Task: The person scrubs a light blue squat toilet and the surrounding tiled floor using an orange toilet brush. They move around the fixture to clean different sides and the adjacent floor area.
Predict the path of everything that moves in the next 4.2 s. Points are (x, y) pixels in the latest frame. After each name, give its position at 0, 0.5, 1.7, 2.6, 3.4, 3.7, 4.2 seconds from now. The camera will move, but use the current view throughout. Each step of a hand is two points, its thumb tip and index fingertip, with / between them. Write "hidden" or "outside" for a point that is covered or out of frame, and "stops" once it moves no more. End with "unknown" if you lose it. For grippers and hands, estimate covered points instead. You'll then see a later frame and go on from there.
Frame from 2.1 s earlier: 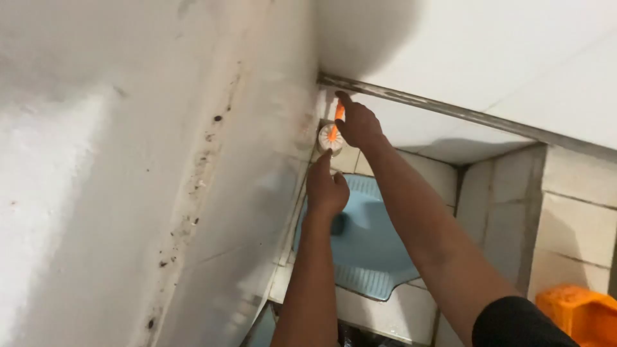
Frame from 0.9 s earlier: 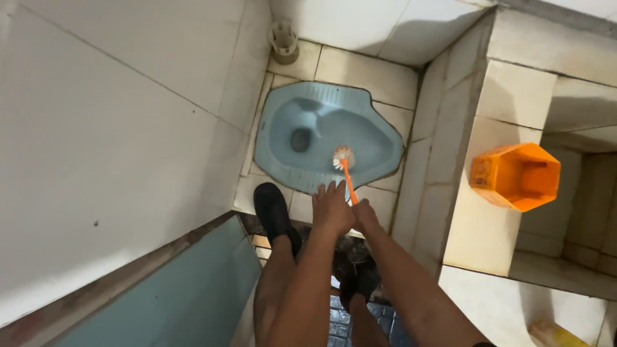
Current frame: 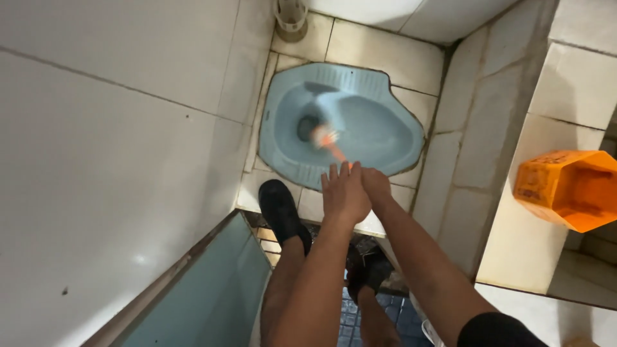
orange toilet brush: (334, 149) (321, 158) (323, 195) (384, 216) (361, 236) (349, 250) (368, 261)
left hand: (358, 192)/(355, 161) (360, 198)/(345, 160) (338, 238)/(325, 230) (352, 280)/(347, 266) (354, 294)/(346, 275) (350, 297)/(345, 279) (352, 307)/(346, 288)
right hand: (355, 174)/(358, 171) (333, 193)/(332, 183) (331, 247)/(339, 227) (359, 267)/(370, 261) (349, 285)/(359, 280) (343, 308)/(354, 299) (352, 303)/(362, 307)

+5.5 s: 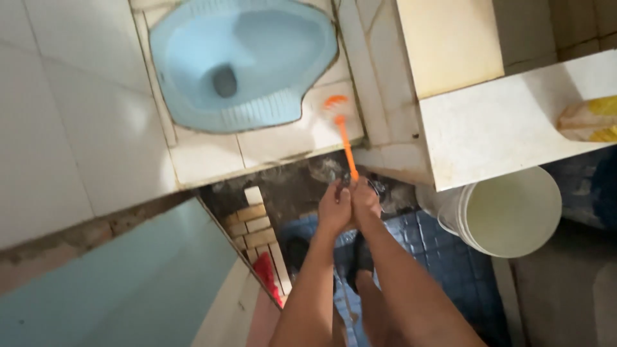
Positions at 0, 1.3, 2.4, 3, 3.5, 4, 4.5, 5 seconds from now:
orange toilet brush: (344, 138) (340, 95) (351, 96) (336, 101) (299, 105) (311, 108) (320, 125) (296, 149)
left hand: (345, 191)/(339, 180) (344, 139)/(340, 141) (311, 158)/(315, 160) (324, 150)/(332, 152) (316, 156)/(323, 155) (306, 155)/(320, 157) (316, 172)/(314, 170) (320, 181)/(317, 178)
right hand: (349, 182)/(358, 185) (347, 146)/(357, 123) (349, 143)/(353, 127) (342, 146)/(349, 130) (319, 150)/(316, 134) (326, 154)/(334, 137) (326, 186)/(335, 160) (325, 198)/(325, 182)

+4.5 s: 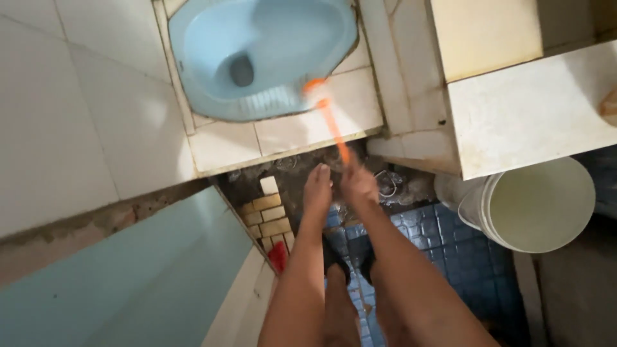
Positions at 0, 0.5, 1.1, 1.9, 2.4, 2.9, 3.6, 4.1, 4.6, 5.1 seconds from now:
orange toilet brush: (330, 120) (305, 144) (346, 155) (344, 168) (380, 157) (378, 151) (363, 113) (337, 81) (336, 83) (351, 67)
left hand: (325, 167)/(323, 166) (329, 177)/(326, 173) (344, 193)/(331, 186) (364, 200)/(346, 192) (362, 195)/(345, 188) (367, 183)/(359, 184) (360, 153)/(365, 161) (342, 142)/(353, 151) (332, 143)/(343, 154) (326, 140)/(333, 143)
right hand: (335, 182)/(344, 155) (334, 193)/(334, 178) (356, 200)/(362, 183) (367, 212)/(372, 195) (379, 204)/(387, 186) (381, 198)/(388, 179) (367, 159)/(374, 146) (359, 123)/(360, 106) (360, 129)/(362, 110) (368, 111)/(369, 93)

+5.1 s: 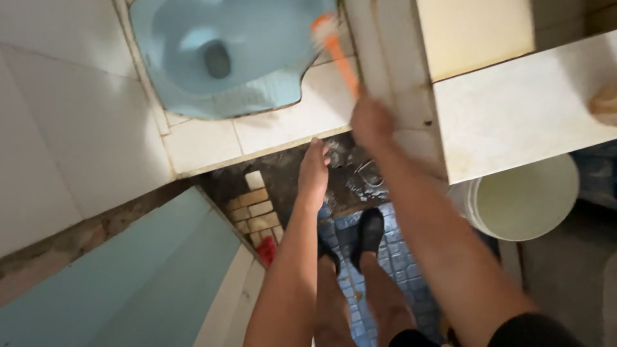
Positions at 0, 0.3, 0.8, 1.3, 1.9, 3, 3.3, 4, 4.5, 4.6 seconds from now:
orange toilet brush: (339, 58) (310, 91) (308, 83) (316, 95) (282, 133) (357, 157) (314, 179) (357, 174) (325, 172) (301, 171)
left hand: (315, 141)/(323, 142) (315, 140)/(324, 143) (302, 147)/(309, 147) (289, 159)/(299, 158) (296, 174)/(307, 172) (308, 207)/(317, 214) (317, 209)/(317, 207) (326, 211)/(324, 206) (321, 208)/(320, 202) (320, 208)/(320, 202)
right hand: (360, 106)/(360, 86) (347, 132)/(336, 110) (321, 143)/(327, 118) (324, 141)/(328, 123) (308, 182)/(306, 163) (360, 206)/(368, 186) (337, 227)/(339, 208) (358, 223)/(365, 205) (339, 215)/(342, 206) (329, 214)/(331, 203)

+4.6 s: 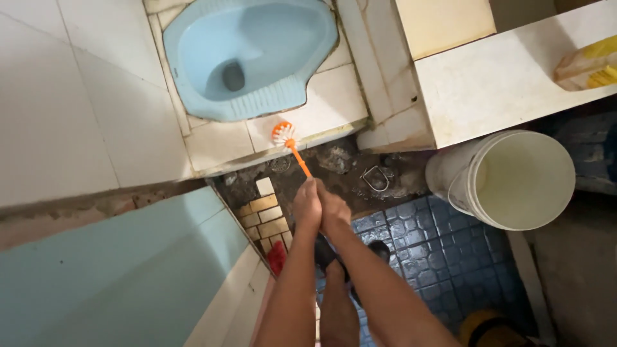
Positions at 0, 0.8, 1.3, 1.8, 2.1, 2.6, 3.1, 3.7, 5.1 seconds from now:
orange toilet brush: (296, 153) (272, 155) (270, 151) (255, 143) (255, 147) (232, 146) (212, 121) (206, 116) (249, 160)
left hand: (311, 181)/(313, 179) (290, 180)/(296, 182) (298, 174)/(300, 177) (288, 160)/(291, 168) (282, 160)/(296, 170) (265, 166)/(280, 169) (252, 168)/(263, 166) (249, 167)/(259, 165) (270, 191)/(274, 199)
right hand: (320, 191)/(323, 183) (304, 200)/(304, 181) (299, 195)/(299, 167) (297, 174)/(287, 152) (299, 177)/(290, 158) (275, 165)/(260, 149) (248, 141)/(245, 132) (245, 139)/(240, 130) (274, 207)/(274, 202)

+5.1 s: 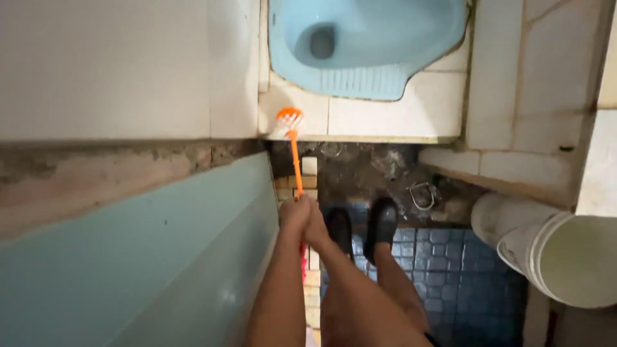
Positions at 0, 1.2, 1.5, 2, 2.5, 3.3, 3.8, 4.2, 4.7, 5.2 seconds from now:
orange toilet brush: (294, 152) (290, 158) (283, 158) (329, 149) (298, 140) (268, 128) (311, 120) (285, 110) (267, 120) (281, 126)
left hand: (304, 195)/(303, 201) (297, 198)/(300, 205) (293, 199)/(296, 205) (319, 192)/(317, 198) (300, 182)/(303, 190) (273, 169)/(276, 178) (298, 161)/(295, 173) (282, 154)/(284, 170) (278, 167)/(277, 170) (292, 169)/(286, 171)
right hand: (298, 207)/(298, 201) (346, 171)/(360, 160) (342, 169)/(356, 157) (336, 174)/(349, 160) (336, 171)/(349, 155) (337, 160)/(353, 148) (342, 155)/(358, 144) (344, 152)/(359, 143) (342, 152)/(358, 141) (336, 146)/(352, 130)

